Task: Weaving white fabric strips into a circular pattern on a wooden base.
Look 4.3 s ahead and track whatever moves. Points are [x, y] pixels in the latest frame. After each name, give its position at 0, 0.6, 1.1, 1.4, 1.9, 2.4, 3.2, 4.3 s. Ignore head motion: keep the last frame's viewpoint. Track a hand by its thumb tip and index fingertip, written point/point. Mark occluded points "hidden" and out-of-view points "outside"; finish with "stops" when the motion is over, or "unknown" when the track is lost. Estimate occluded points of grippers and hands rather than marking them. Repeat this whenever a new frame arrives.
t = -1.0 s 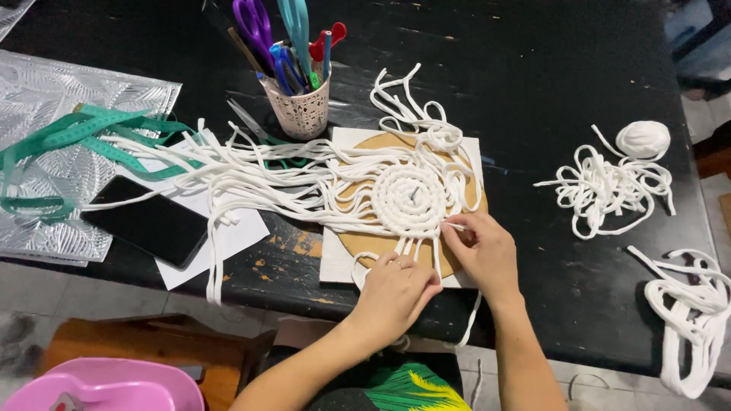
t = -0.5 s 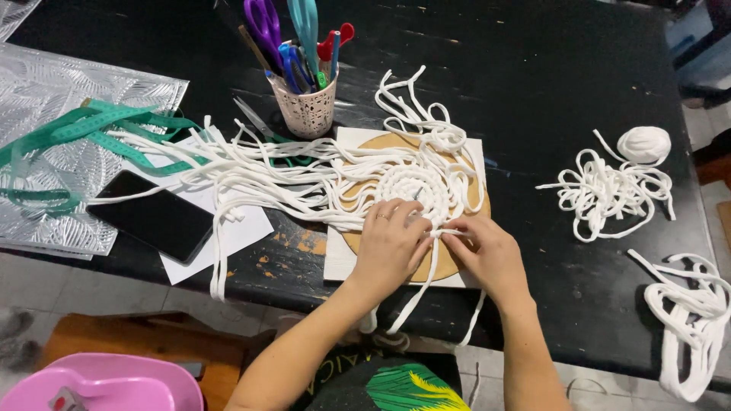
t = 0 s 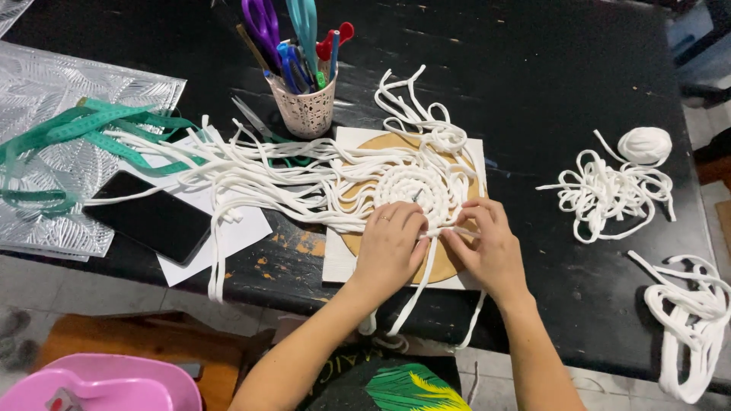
left hand: [425, 240]/[423, 229] [423, 246]/[424, 231] [337, 297]/[334, 270] [331, 290]/[338, 270] [322, 288]/[338, 270] [338, 273]/[343, 260] [392, 246]/[393, 234] [435, 229]/[445, 189]
right hand: [444, 231]/[461, 225] [435, 241]/[443, 226] [475, 226]/[473, 197] [448, 229]/[403, 191] [426, 232]/[403, 194] [429, 213]/[424, 171] [423, 258]/[433, 242] [521, 410]/[538, 399]

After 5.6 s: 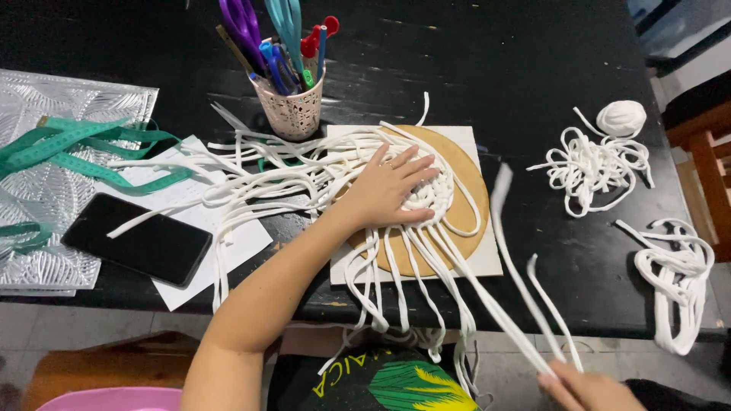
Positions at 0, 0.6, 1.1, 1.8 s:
right hand: [544, 383]/[543, 367] [479, 234]/[480, 218] [447, 208]/[454, 197] [456, 241]/[469, 230]

